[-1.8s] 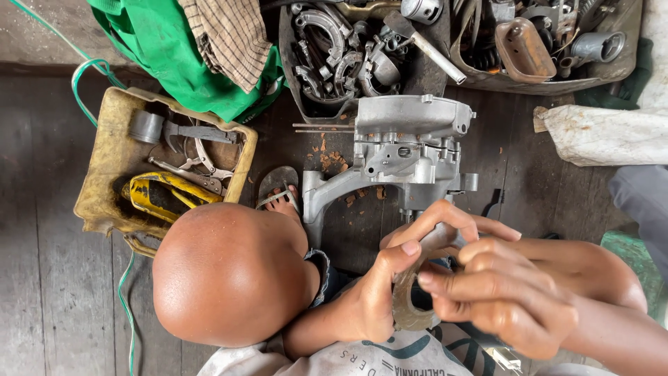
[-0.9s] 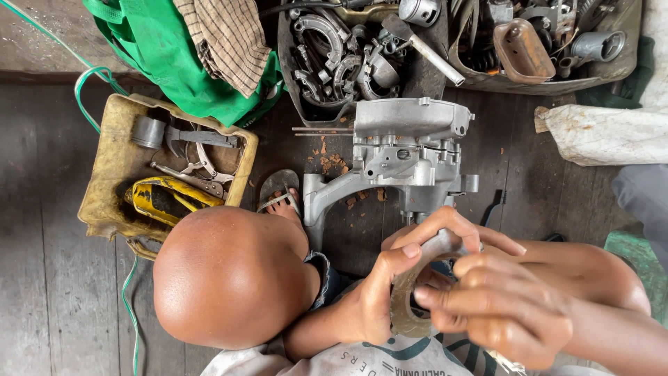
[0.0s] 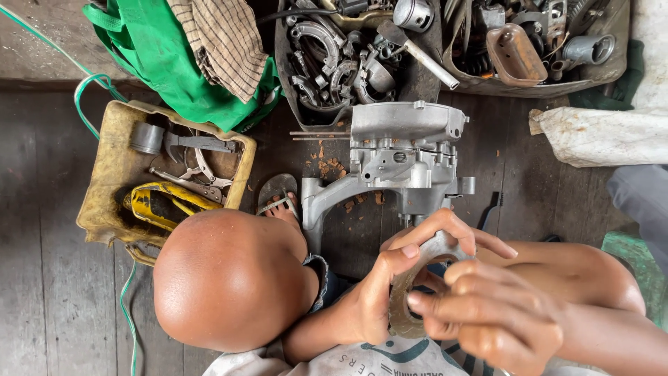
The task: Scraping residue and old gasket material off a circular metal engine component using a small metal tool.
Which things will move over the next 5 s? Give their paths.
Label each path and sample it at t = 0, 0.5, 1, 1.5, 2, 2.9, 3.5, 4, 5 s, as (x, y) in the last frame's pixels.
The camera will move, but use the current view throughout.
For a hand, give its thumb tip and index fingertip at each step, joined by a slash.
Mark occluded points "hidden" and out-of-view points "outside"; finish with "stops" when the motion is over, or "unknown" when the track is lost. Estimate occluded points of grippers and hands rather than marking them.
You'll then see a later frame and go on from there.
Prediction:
left hand: (417, 250)/(471, 265) (422, 251)/(478, 259) (418, 254)/(479, 258) (417, 252)/(479, 258) (417, 254)/(480, 254) (413, 256)/(476, 243) (415, 257)/(479, 242) (418, 252)/(479, 239) (398, 246)/(467, 244)
right hand: (469, 327)/(452, 313) (464, 319)/(457, 307) (439, 316)/(456, 316) (428, 308)/(470, 318) (437, 303)/(470, 313) (436, 313)/(464, 321) (432, 302)/(453, 307) (433, 303)/(461, 311) (485, 294)/(500, 293)

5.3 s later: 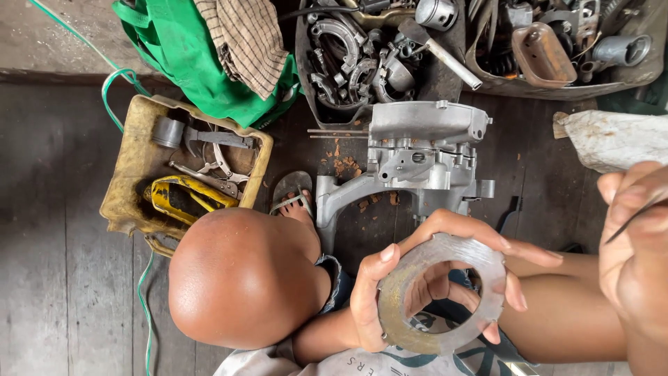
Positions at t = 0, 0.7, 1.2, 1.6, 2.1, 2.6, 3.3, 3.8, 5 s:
circular metal clutch plate: (441, 294) (438, 295) (442, 276) (451, 266) (448, 268) (451, 273) (438, 274) stops
small flat metal scraper blade: (634, 216) (600, 149) (522, 214) (444, 278) hidden hidden hidden hidden hidden
left hand: (393, 241)/(492, 247) (388, 248)/(511, 250) (402, 249)/(496, 213) (423, 250)/(494, 205) (413, 241)/(486, 211) (416, 243)/(496, 224) (400, 251)/(490, 222) (385, 256)/(486, 236) (384, 253)/(479, 225)
right hand: (652, 210)/(631, 192) (639, 142)/(633, 127) (588, 235)/(577, 251) (451, 279)/(457, 268) (433, 281)/(440, 272) (436, 287)/(444, 273) (436, 272)/(447, 263) (435, 278)/(440, 271) (438, 290)/(439, 288)

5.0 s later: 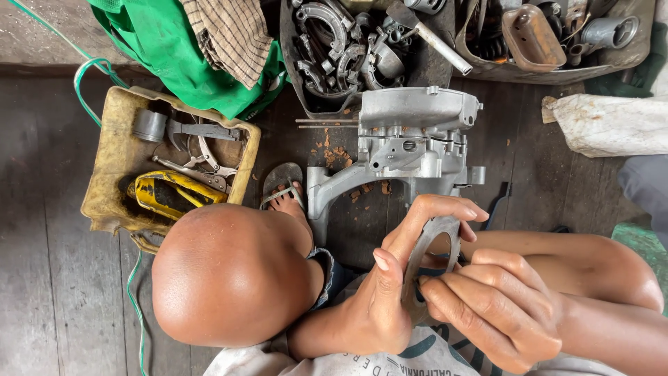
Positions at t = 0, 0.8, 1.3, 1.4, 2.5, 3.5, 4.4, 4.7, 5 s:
circular metal clutch plate: (431, 269) (429, 275) (430, 270) (431, 272) (438, 273) (432, 262) (428, 256) stops
left hand: (377, 251)/(474, 219) (374, 251)/(474, 230) (382, 246)/(471, 233) (381, 248)/(469, 234) (389, 244)/(475, 234) (376, 228)/(469, 223) (373, 217)/(463, 212) (369, 217)/(463, 218) (373, 214)/(466, 216)
right hand: (432, 285)/(433, 283) (430, 273)/(435, 264) (424, 294)/(429, 280) (424, 293)/(428, 282) (425, 278)/(435, 263) (419, 265)/(423, 254) (423, 240)/(427, 231) (421, 246)/(421, 240) (423, 248)/(422, 242)

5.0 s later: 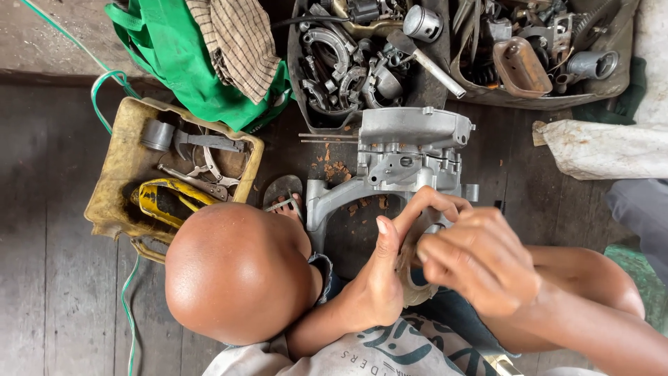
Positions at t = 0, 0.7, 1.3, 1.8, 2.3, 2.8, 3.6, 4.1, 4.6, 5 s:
circular metal clutch plate: (424, 257) (423, 254) (426, 256) (425, 256) (425, 259) (428, 270) (431, 229) (421, 207) (461, 223) (455, 243)
small flat metal scraper blade: hidden hidden hidden hidden hidden (596, 164) (602, 146) (498, 152) (483, 148) (546, 136)
left hand: (374, 216)/(460, 220) (376, 212)/(460, 215) (380, 217)/(460, 218) (380, 215)/(459, 218) (375, 224)/(456, 221) (337, 234)/(471, 200) (377, 214)/(436, 161) (370, 210)/(414, 151) (395, 209)/(484, 181) (397, 224)/(484, 194)
right hand: (420, 254)/(419, 247) (419, 244)/(423, 243) (420, 246)/(425, 242) (419, 257)/(420, 249) (413, 261)/(417, 254) (607, 146)/(612, 141) (622, 120)/(618, 112) (499, 174)/(494, 158) (412, 272)/(491, 137) (446, 222)/(549, 108)

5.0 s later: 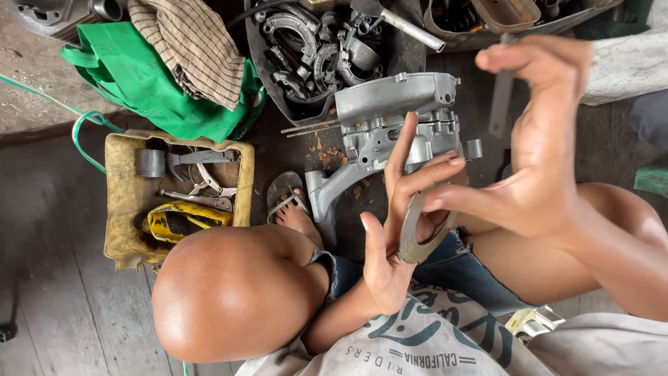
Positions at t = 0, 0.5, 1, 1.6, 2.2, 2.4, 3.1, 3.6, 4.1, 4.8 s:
circular metal clutch plate: (427, 222) (417, 210) (412, 214) (418, 234) (413, 242) stops
small flat metal scraper blade: (502, 88) (490, 129) (480, 161) (424, 214) (413, 210) (411, 208) (403, 204) (400, 209) (396, 212) (396, 213)
left hand: (361, 215)/(452, 164) (359, 212)/(431, 152) (346, 220)/(426, 160) (352, 224)/(433, 178) (348, 216)/(424, 169) (356, 224)/(417, 167) (376, 239)/(416, 171) (368, 236)/(414, 174) (369, 232)/(406, 171) (367, 231)/(406, 173)
right hand: (420, 200)/(500, 56) (497, 142)/(503, 127) (483, 165)/(491, 106) (439, 234)/(456, 179) (423, 221)/(455, 152) (420, 215)/(450, 148) (409, 209)/(437, 156) (411, 221)/(427, 166) (404, 227)/(426, 175) (406, 224)/(444, 183)

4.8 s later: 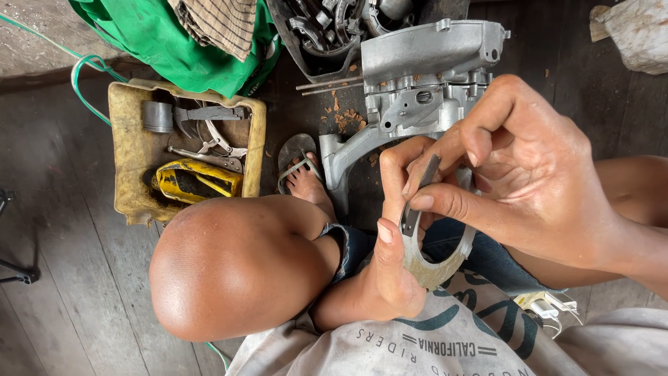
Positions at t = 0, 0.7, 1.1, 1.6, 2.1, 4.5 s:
left hand: (385, 219)/(435, 144) (377, 218)/(426, 141) (377, 217)/(424, 144) (378, 210)/(429, 141) (365, 203)/(429, 142) (355, 193)/(451, 147)
right hand: (432, 207)/(485, 160) (428, 208)/(485, 160) (420, 210)/(477, 165) (415, 212)/(478, 170) (418, 210)/(470, 170) unknown

